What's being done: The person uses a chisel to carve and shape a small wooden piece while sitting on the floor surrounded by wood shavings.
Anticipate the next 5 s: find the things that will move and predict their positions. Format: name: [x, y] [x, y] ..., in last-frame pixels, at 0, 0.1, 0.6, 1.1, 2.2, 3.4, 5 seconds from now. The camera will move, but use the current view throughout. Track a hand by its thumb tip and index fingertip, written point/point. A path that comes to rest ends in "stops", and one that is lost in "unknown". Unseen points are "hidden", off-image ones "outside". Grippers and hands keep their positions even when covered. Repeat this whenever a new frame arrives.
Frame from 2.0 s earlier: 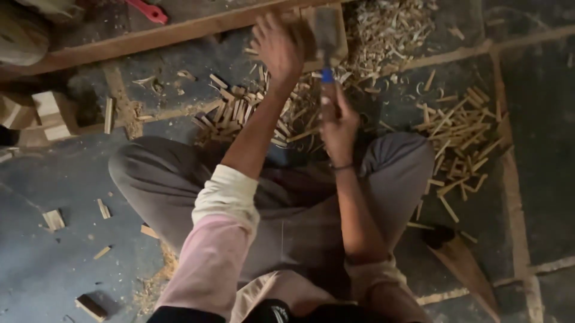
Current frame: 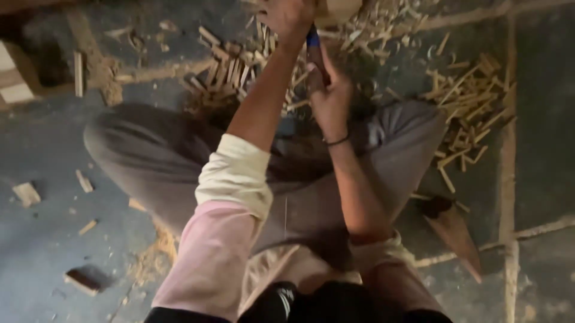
chisel with blue collar: [313, 39] [311, 62] [327, 73] [315, 58] [322, 53] [325, 50] [294, 17]
small wooden peg: hidden hidden outside [294, 11] [302, 53] outside hidden
left hand: outside outside outside [288, 30]/[287, 34] [299, 55]/[298, 50] outside outside
right hand: [313, 69]/[321, 45] [309, 89]/[318, 66] [323, 101]/[336, 79] [315, 94]/[328, 62] [321, 80]/[338, 64] [325, 76]/[338, 55] [297, 53]/[305, 26]

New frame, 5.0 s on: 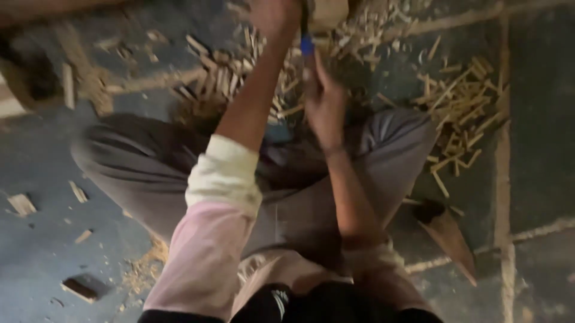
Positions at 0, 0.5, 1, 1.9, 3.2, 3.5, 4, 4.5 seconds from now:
chisel with blue collar: [307, 45] [333, 65] [319, 81] [311, 82] [334, 85] [338, 92] [343, 94] [346, 100]
small wooden peg: hidden [265, 12] outside [345, 126] hidden hidden hidden hidden
left hand: outside [273, 10]/[255, 1] [274, 4]/[270, 6] [341, 129]/[342, 121] [447, 169]/[465, 157] [300, 120]/[305, 110] [267, 109]/[259, 92] [244, 97]/[239, 94]
right hand: [310, 78]/[318, 53] [332, 92]/[344, 68] [319, 105]/[331, 83] [320, 116]/[322, 102] [333, 112]/[343, 93] [338, 102]/[345, 83] [340, 97]/[351, 78] [340, 96]/[338, 92]

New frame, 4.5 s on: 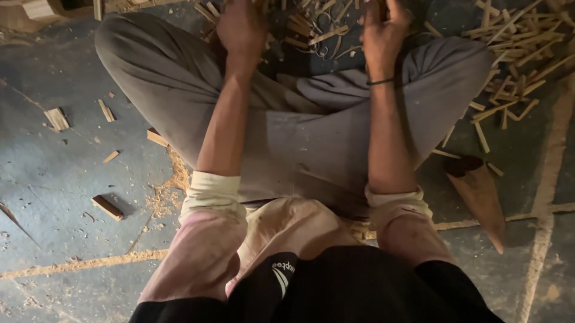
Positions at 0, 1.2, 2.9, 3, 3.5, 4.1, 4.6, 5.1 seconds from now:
chisel with blue collar: [377, 5] outside outside outside outside [342, 8] [318, 32] [338, 23]
small wooden peg: hidden hidden hidden hidden outside [259, 1] [252, 21] [267, 25]
left hand: [258, 6]/[252, 2] outside outside outside outside [257, 11]/outside [254, 35]/[256, 22] [274, 35]/[273, 23]
right hand: outside [364, 2]/outside [362, 1]/outside [362, 2]/outside [364, 1]/outside [342, 27]/[342, 28] [319, 41]/[315, 54] [338, 37]/[336, 40]

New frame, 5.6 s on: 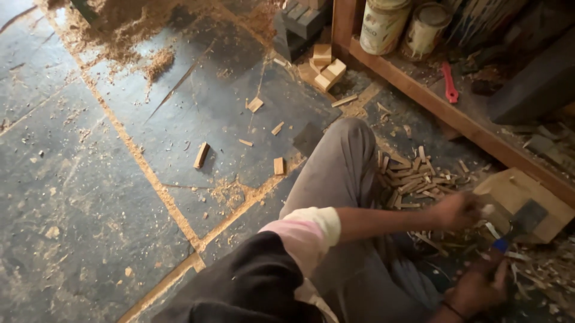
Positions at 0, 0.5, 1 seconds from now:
chisel with blue collar: [500, 244] [497, 250] [524, 280]
left hand: [482, 215]/[485, 208] [528, 232]/[530, 221] [502, 191]/[500, 185]
right hand: [498, 250]/[497, 251] [489, 265]/[496, 260] [509, 298]/[504, 290]

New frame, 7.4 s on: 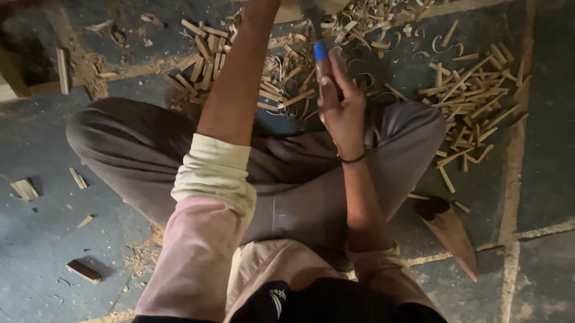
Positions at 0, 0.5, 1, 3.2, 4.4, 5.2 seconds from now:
chisel with blue collar: [321, 52] [323, 34] [326, 58] [328, 55] [327, 70] [331, 61]
small wooden peg: hidden hidden hidden outside [287, 13] hidden
right hand: [324, 81]/[330, 53] [323, 61]/[333, 31] [327, 88]/[336, 61] [327, 84]/[339, 62] [326, 94]/[338, 76] [331, 89]/[341, 66]

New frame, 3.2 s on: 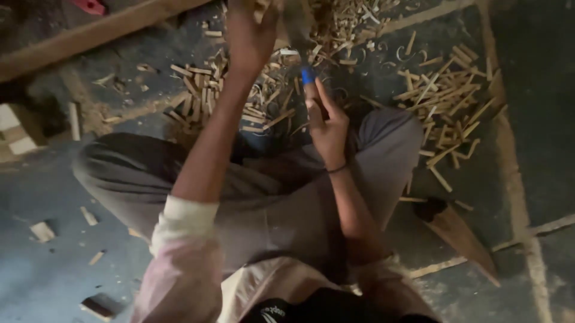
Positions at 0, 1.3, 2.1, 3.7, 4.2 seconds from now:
chisel with blue collar: [307, 76] [309, 89] [311, 81] [296, 74] [289, 70]
small wooden peg: [268, 7] [265, 44] hidden hidden hidden
left hand: [274, 10]/outside [262, 60]/[263, 53] outside unknown
right hand: [310, 102]/[318, 81] [311, 111]/[320, 94] [314, 106]/[320, 84] [299, 96]/[309, 71] [291, 93]/[298, 67]

